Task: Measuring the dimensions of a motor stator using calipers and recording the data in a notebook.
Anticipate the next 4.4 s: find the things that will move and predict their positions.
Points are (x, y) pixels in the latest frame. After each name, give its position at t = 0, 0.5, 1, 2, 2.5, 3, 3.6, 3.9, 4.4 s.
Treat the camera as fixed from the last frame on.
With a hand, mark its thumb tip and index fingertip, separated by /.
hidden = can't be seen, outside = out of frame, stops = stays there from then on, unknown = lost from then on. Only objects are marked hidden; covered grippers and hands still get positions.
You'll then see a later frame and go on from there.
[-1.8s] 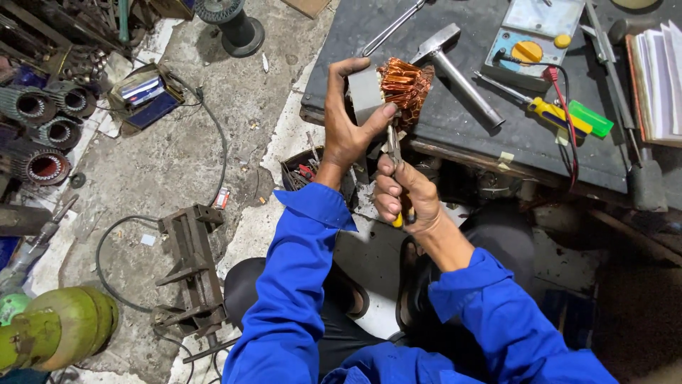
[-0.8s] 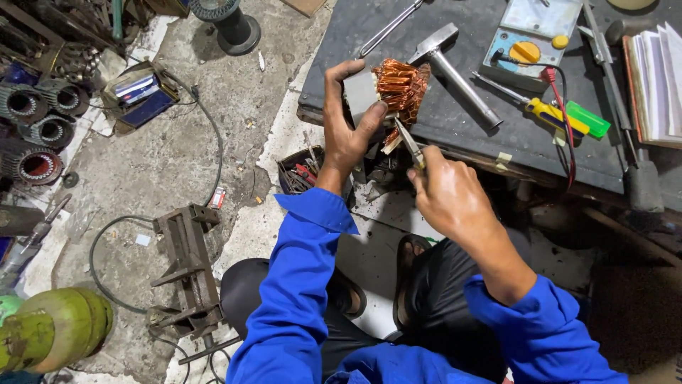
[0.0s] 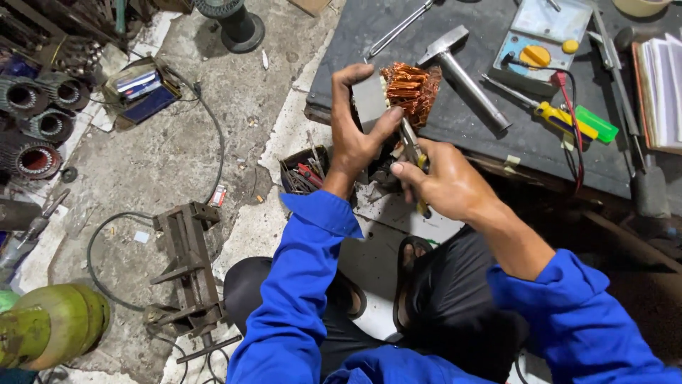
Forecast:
grey motor stator core: (370, 99) (370, 96) (366, 96) (357, 91) (357, 88) (373, 68) (373, 73) (373, 73) (377, 69)
bundle of copper windings: (411, 92) (413, 91) (417, 92) (404, 95) (396, 94) (413, 78) (413, 88) stops
yellow-handled pliers: (417, 162) (405, 167) (416, 174) (482, 77) (486, 82) stops
left hand: (396, 107)/(369, 69) (395, 107)/(370, 67) (390, 110)/(368, 68) (368, 97)/(363, 56) (355, 75)/(361, 38) (381, 76)/(355, 71) (392, 75)/(364, 35) (388, 73)/(368, 34) (396, 68)/(372, 31)
right hand: (390, 162)/(402, 173) (399, 159)/(390, 169) (426, 156)/(412, 170) (464, 86)/(481, 62) (377, 129)/(409, 62) (394, 115)/(425, 50) (389, 118)/(419, 63) (397, 117)/(420, 66) (395, 113)/(424, 63)

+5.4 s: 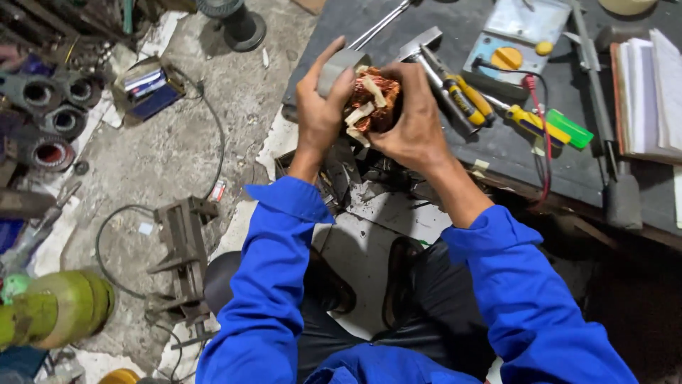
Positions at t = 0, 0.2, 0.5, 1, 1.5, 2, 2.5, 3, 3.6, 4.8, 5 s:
grey motor stator core: (341, 73) (341, 74) (339, 76) (330, 82) (322, 101) (320, 115) (314, 160) (295, 178) (277, 188) (311, 177) (290, 164)
bundle of copper windings: (376, 102) (371, 109) (374, 105) (360, 113) (352, 129) (344, 145) (349, 188) (332, 197) (341, 195) (363, 190) (382, 185)
left hand: (349, 74)/(342, 40) (347, 72)/(342, 40) (343, 78)/(339, 43) (330, 86)/(330, 48) (318, 116)/(312, 72) (336, 106)/(331, 92) (306, 178)/(299, 131) (297, 204)/(304, 140) (274, 204)/(294, 153) (331, 198)/(313, 141) (312, 178)/(290, 135)
right hand: (357, 123)/(383, 72) (358, 126)/(382, 86) (363, 127)/(384, 85) (355, 145)/(371, 85) (338, 146)/(370, 99) (326, 173)/(356, 118) (325, 209)/(358, 154) (312, 228)/(326, 166) (328, 225)/(332, 175) (351, 205)/(358, 175) (386, 194)/(381, 175)

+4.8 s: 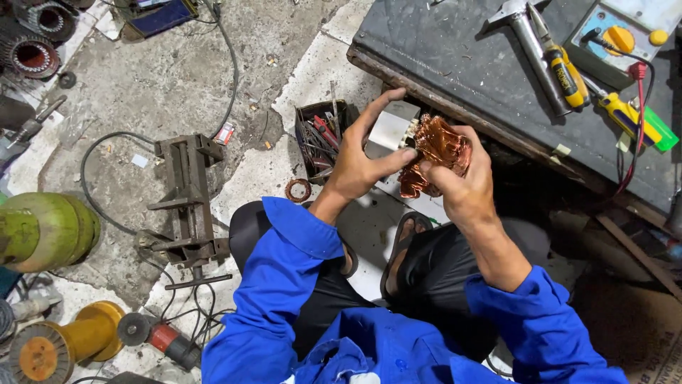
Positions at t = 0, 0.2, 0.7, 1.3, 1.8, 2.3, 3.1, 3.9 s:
grey motor stator core: (392, 130) (365, 111) (324, 107) (236, 118) (155, 171) (146, 145) (164, 122) (238, 118)
bundle of copper windings: (437, 155) (467, 152) (469, 160) (412, 154) (336, 190) (320, 189) hidden hidden
left hand: (413, 156)/(401, 89) (391, 131)/(369, 78) (314, 108)/(316, 61) (203, 132)/(209, 89) (110, 191)/(122, 158) (100, 156)/(126, 119) (134, 127)/(143, 110) (239, 107)/(231, 86)
right hand: (421, 168)/(432, 138) (474, 162)/(464, 141) (494, 166)/(460, 128) (428, 159)/(406, 127) (336, 188)/(336, 194) (316, 193)/(316, 188) (309, 189)/(311, 183) (307, 149)/(306, 145)

